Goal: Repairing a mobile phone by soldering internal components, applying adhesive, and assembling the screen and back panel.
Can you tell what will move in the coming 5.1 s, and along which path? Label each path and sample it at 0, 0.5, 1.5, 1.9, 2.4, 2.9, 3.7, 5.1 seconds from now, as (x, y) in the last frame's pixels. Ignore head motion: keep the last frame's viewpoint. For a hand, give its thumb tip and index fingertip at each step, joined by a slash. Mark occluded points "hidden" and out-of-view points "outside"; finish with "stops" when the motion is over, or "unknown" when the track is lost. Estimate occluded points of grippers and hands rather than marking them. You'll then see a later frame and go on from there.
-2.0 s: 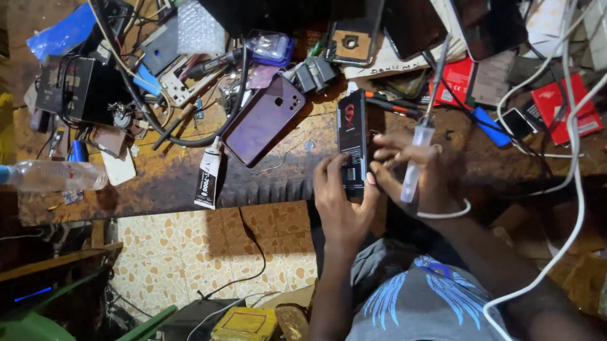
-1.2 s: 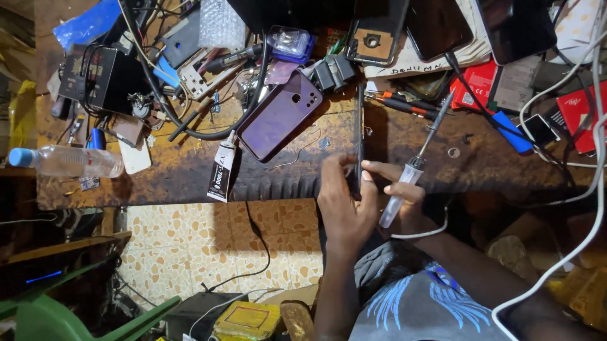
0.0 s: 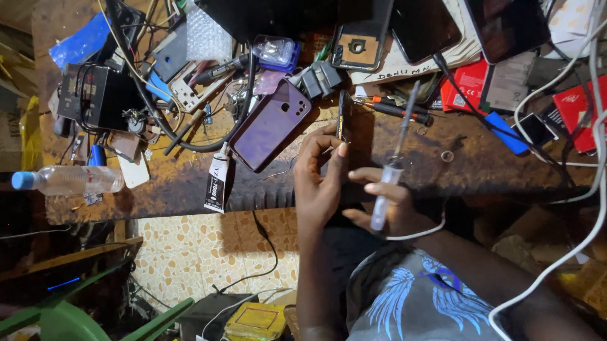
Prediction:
black phone with red logo on screen: (341, 128) (343, 124) (346, 123) (348, 122) (348, 122) (350, 121) stops
soldering iron with clear handle: (394, 163) (445, 183) (418, 182) (419, 181) (421, 179) stops
left hand: (341, 144)/(342, 147) (345, 145)/(346, 149) (348, 144)/(350, 149) (350, 145)/(352, 148) (349, 145)/(351, 148) (353, 143)/(353, 149) stops
right hand: (341, 213)/(367, 185) (463, 182)/(439, 201) (425, 195)/(436, 180) (426, 191)/(436, 178) (429, 195)/(438, 180) (429, 196)/(438, 180) (434, 196)/(443, 177) (435, 196)/(444, 179)

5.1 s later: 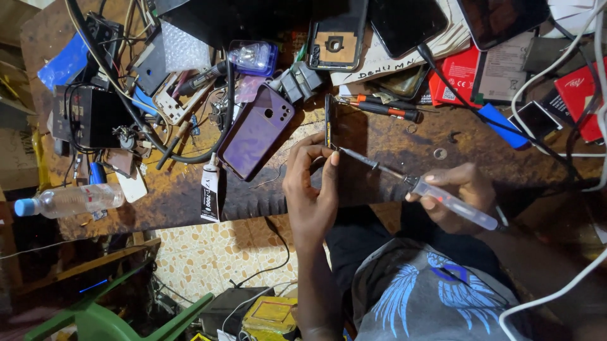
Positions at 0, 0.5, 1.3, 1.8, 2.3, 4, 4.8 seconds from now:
black phone with red logo on screen: (328, 130) (329, 130) (328, 129) (326, 149) (326, 143) (334, 132) (347, 127)
soldering iron with clear handle: (414, 182) (412, 184) (375, 154) (340, 110) (340, 111) (450, 178) (341, 140)
left hand: (332, 154)/(334, 158) (333, 154)/(335, 156) (325, 154)/(327, 156) (312, 154)/(313, 152) (312, 156)/(311, 154) (311, 153)/(315, 153) (321, 156)/(321, 156)
right hand: (425, 201)/(434, 181) (424, 199)/(435, 182) (349, 191)/(363, 180) (342, 131)/(334, 129) (335, 135)/(330, 131) (452, 184)/(431, 196) (333, 156)/(329, 159)

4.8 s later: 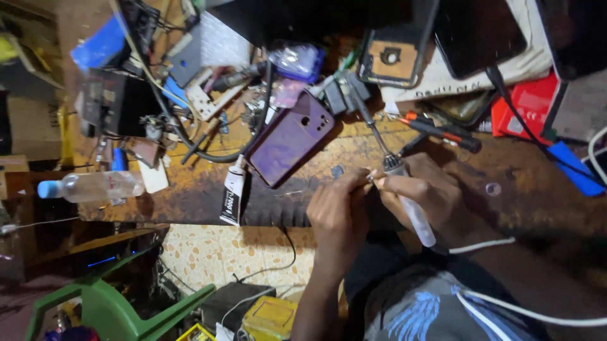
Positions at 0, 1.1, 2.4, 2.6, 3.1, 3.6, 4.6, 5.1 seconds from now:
black phone with red logo on screen: (403, 153) (392, 167) (399, 166) stops
soldering iron with clear handle: (394, 166) (464, 212) (445, 236) stops
right hand: (380, 181)/(378, 185) (470, 214)/(450, 216) (442, 257)/(459, 242) (443, 256)/(460, 243) (445, 254)/(461, 242) stops

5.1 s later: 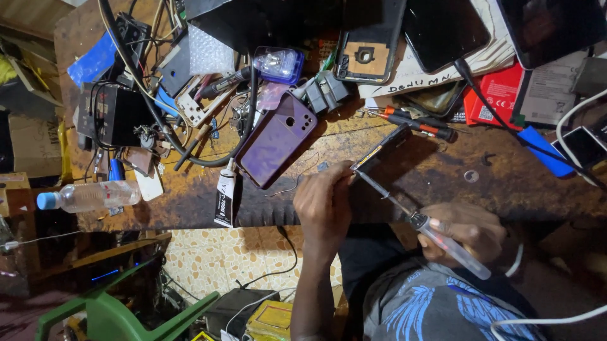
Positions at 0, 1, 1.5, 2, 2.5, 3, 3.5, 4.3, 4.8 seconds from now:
black phone with red logo on screen: (372, 156) (370, 157) (366, 160) (364, 165) (382, 173) (372, 171) (377, 171) (380, 170) (371, 180)
soldering iron with clear handle: (418, 221) (437, 213) (402, 126) (397, 128) (420, 158) (421, 159) (486, 243) (463, 268) (375, 282)
left hand: (346, 172)/(349, 172) (344, 171)/(346, 171) (344, 176)/(348, 174) (344, 180)/(349, 174) (370, 204)/(370, 204) (386, 211)/(380, 209) (387, 208)/(380, 207) (387, 221)/(382, 221) (398, 309)/(408, 301)
right hand: (422, 236)/(434, 226) (433, 239)/(446, 218) (389, 156)/(390, 149) (387, 149)/(383, 153) (409, 171)/(404, 175) (425, 179)/(412, 177) (463, 262)/(460, 255) (457, 299)/(466, 279) (425, 326)/(413, 299)

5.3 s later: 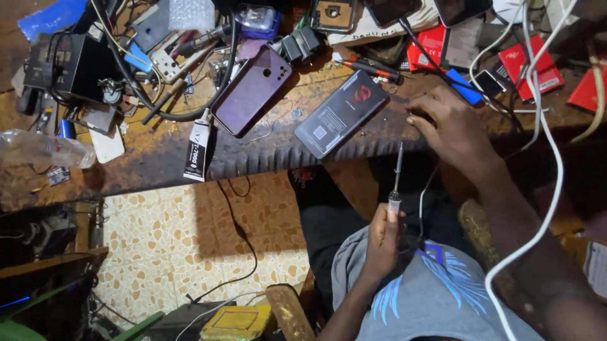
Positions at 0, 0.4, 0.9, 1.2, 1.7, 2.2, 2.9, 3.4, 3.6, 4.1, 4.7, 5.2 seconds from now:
soldering iron with clear handle: (395, 198) (396, 183) (391, 183) (391, 181) (393, 184) (393, 184) (390, 182) (393, 183) (392, 183) (393, 184) (413, 179) (448, 146)
small coil of solder wire: (413, 112) (414, 110) (414, 112) (421, 112) (421, 125) (408, 132) (405, 129) (411, 112) (411, 114) (405, 133) (410, 105) (415, 104)
left hand: (391, 212)/(402, 218) (392, 196)/(403, 203) (387, 197)/(397, 204) (388, 196)/(398, 203) (393, 199)/(399, 205) (394, 196)/(393, 199) (392, 197)/(388, 191) (394, 195)/(397, 202) (394, 194)/(394, 203) (390, 197)/(392, 206) (406, 192)/(413, 200) (454, 166)/(448, 162)
right hand: (411, 121)/(410, 107) (422, 113)/(418, 103) (413, 112)/(415, 105) (421, 117)/(421, 103) (422, 121)/(422, 119) (411, 120)/(409, 120) (411, 114)/(411, 114) (408, 115)/(408, 116) (408, 116)/(408, 117) (408, 120)/(410, 122) (413, 104)/(406, 93) (468, 232)/(469, 233)

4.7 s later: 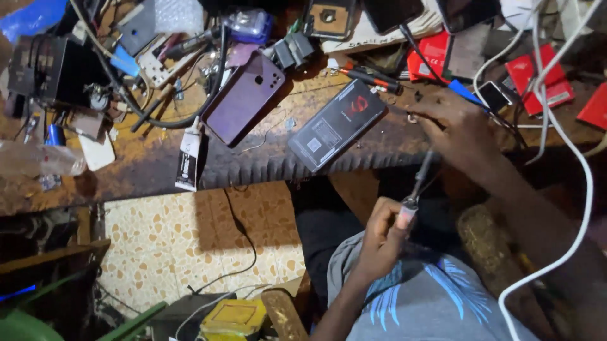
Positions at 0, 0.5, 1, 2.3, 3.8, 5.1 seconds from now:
soldering iron with clear handle: (411, 204) (448, 174) (461, 163) (434, 152) (425, 155) (424, 156)
left hand: (402, 218)/(410, 223) (454, 197)/(448, 190) (470, 186)/(462, 177) (369, 153)/(362, 138) (361, 149)/(359, 139) (362, 151)/(359, 140)
right hand: (416, 120)/(408, 109) (465, 263)/(466, 261) (491, 203)/(494, 173) (453, 161)/(445, 146) (443, 168)/(436, 154) (441, 169)/(434, 154)

